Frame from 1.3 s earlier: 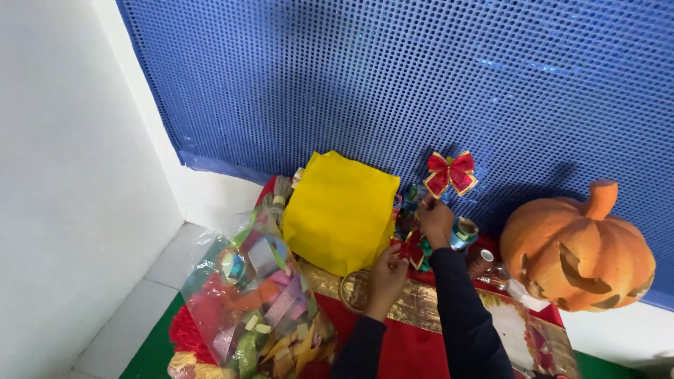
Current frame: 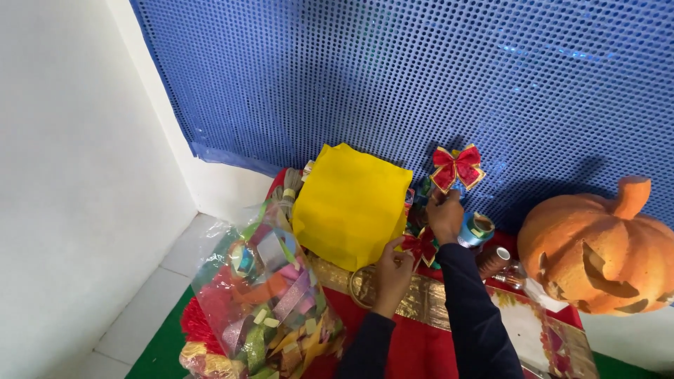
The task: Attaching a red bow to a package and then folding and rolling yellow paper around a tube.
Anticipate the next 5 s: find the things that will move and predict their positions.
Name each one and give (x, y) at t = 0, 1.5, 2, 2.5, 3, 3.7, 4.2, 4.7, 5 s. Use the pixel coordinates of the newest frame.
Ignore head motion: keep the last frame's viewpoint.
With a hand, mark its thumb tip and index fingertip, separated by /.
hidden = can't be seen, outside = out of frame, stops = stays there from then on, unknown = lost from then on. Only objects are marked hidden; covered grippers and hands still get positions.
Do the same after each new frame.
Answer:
yellow sheet: (351, 207) (351, 207) (351, 207) (351, 207) (351, 207) (351, 207) (351, 207) (352, 207) (390, 246)
left hand: (407, 257)/(403, 240) (408, 258)/(405, 243) (410, 257)/(406, 243) (409, 257)/(405, 243) (406, 257)/(406, 240) (378, 264)/(372, 239) (385, 258)/(374, 240) (379, 251)/(379, 241) (440, 274)/(444, 264)
right hand: (432, 197)/(445, 195) (429, 198)/(437, 195) (430, 200)/(440, 197) (428, 200)/(443, 198) (442, 207)/(463, 194) (568, 335)/(573, 330) (536, 334)/(536, 324) (528, 331)/(528, 321) (527, 332)/(526, 321)

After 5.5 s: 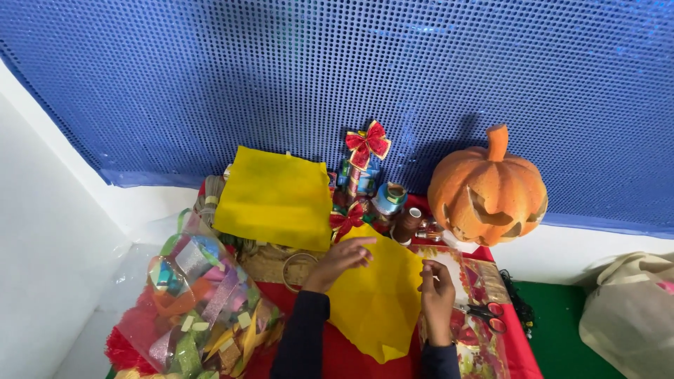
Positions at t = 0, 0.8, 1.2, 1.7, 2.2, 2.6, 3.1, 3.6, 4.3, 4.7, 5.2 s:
white tube: hidden hidden (265, 225) (277, 229) (289, 233) (292, 234) (324, 229) (376, 238) (465, 232) (467, 234) (456, 237)
left hand: (365, 250)/(375, 240) (290, 239)/(271, 237) (298, 230)/(278, 216) (303, 227)/(302, 219) (295, 232)/(280, 224) (298, 239)/(289, 230) (349, 236)/(348, 226) (396, 270)/(404, 259) (333, 240)/(328, 227) (330, 240)/(332, 249) (320, 230)/(320, 251)
right hand: (429, 267)/(424, 263) (380, 290)/(378, 285) (380, 289)/(377, 285) (376, 291)/(376, 286) (371, 298)/(375, 285) (374, 312)/(370, 285) (385, 299)/(373, 282) (395, 276)/(396, 258) (446, 269)/(453, 262) (448, 270)/(453, 264) (429, 268)/(439, 264)

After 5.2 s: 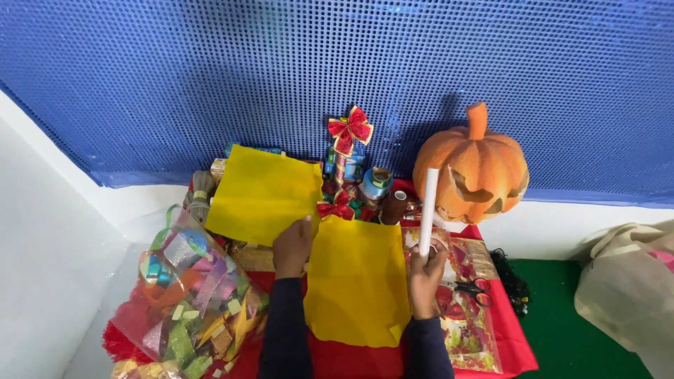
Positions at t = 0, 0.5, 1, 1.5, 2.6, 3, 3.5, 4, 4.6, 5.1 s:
yellow sheet: (356, 282) (361, 281) (350, 264) (344, 281) (344, 277) (345, 276) (362, 283) stops
white tube: (428, 214) (429, 216) (382, 242) (364, 323) (329, 333) (329, 333) (329, 333) (337, 323) (345, 322) (340, 327)
left hand: (307, 218)/(309, 239) (333, 230)/(332, 233) (322, 296)/(316, 312) (325, 342)/(333, 351) (301, 337)/(301, 321) (297, 334)/(291, 311) (301, 338)/(301, 324) (301, 337)/(301, 327) (302, 338)/(302, 325) (309, 257)/(299, 251)
right hand: (417, 249)/(427, 245) (422, 250)/(431, 236) (392, 263)/(393, 246) (380, 313)/(370, 296) (402, 336)/(391, 318) (402, 330)/(392, 315) (432, 333)/(420, 325) (401, 305)/(390, 289) (400, 308)/(396, 292) (394, 319)/(392, 304)

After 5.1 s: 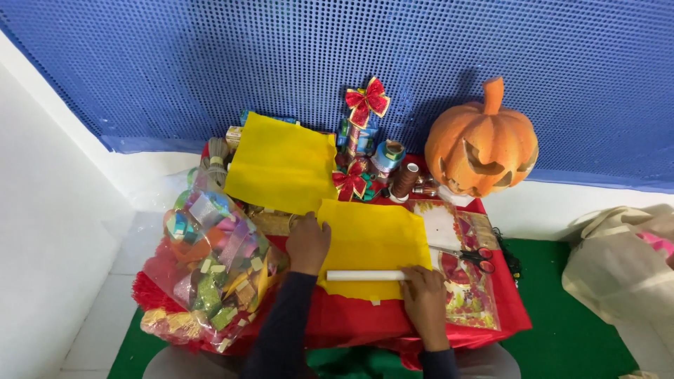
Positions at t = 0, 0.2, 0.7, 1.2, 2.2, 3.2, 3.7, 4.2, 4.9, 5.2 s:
white tube: (370, 275) (371, 273) (355, 267) (359, 269) (369, 277) stops
left hand: (326, 223)/(314, 218) (320, 218)/(317, 222) (311, 210)/(309, 209) (298, 271)/(305, 269) (314, 277)/(314, 260) (321, 280)/(310, 266) (320, 282)/(311, 262) (311, 280)/(316, 262) (315, 286)/(325, 271) (353, 287)/(359, 266)
right hand: (404, 283)/(402, 268) (404, 283)/(404, 269) (406, 284)/(404, 269) (403, 284)/(403, 270) (411, 284)/(410, 268) (407, 284)/(409, 269) (407, 284)/(410, 271) (422, 283)/(422, 268) (399, 292)/(398, 279) (376, 296)/(375, 281)

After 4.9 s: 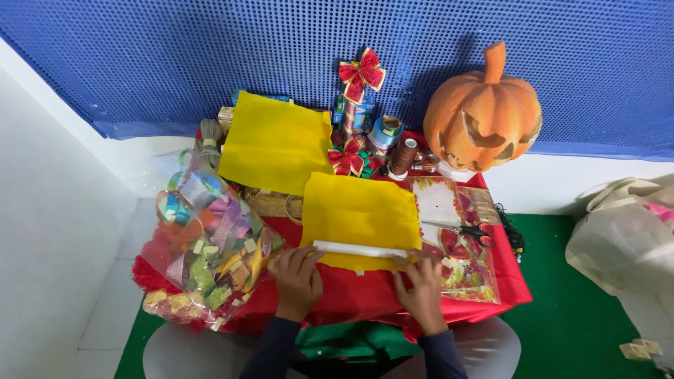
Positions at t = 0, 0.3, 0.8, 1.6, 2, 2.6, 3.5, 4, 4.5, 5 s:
left hand: (311, 265)/(321, 250) (349, 265)/(356, 245) (354, 257)/(351, 246) (351, 250)/(349, 253) (350, 250)/(347, 261) (350, 256)/(347, 255) (349, 255)/(346, 257) (350, 257)/(346, 258) stops
right hand: (396, 270)/(395, 257) (374, 274)/(372, 260) (375, 258)/(375, 254) (374, 254)/(375, 252) (366, 256)/(372, 250) (367, 263)/(368, 249) (369, 262)/(368, 258) (366, 259)/(368, 253) (360, 262)/(364, 244) (356, 261)/(357, 256)

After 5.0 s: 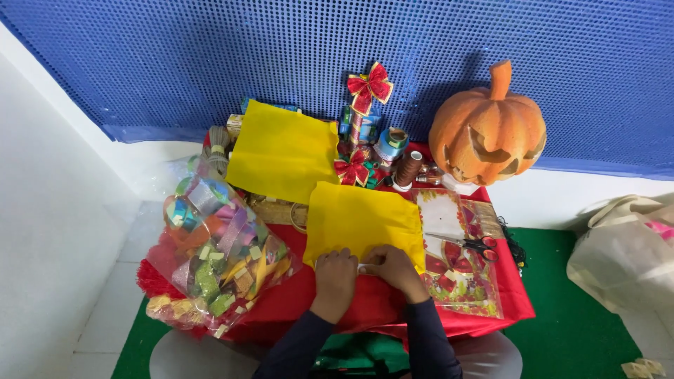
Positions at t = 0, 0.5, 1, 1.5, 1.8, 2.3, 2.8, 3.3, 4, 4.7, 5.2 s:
left hand: (352, 264)/(349, 271) (350, 263)/(349, 271) (351, 264)/(349, 271) (347, 260)/(348, 268) (349, 257)/(347, 266) (341, 241)/(340, 244) (353, 282)/(354, 259) (338, 278)/(330, 249) (358, 265)/(365, 249) (359, 267)/(370, 251) (358, 269)/(368, 254)
right hand: (361, 269)/(363, 265) (356, 271)/(367, 269) (360, 267)/(363, 266) (372, 249)/(365, 249) (382, 258)/(378, 256) (364, 263)/(365, 255) (364, 263)/(363, 252) (364, 263)/(363, 252) (365, 262)/(365, 253) (397, 266)/(401, 253) (411, 274)/(411, 267)

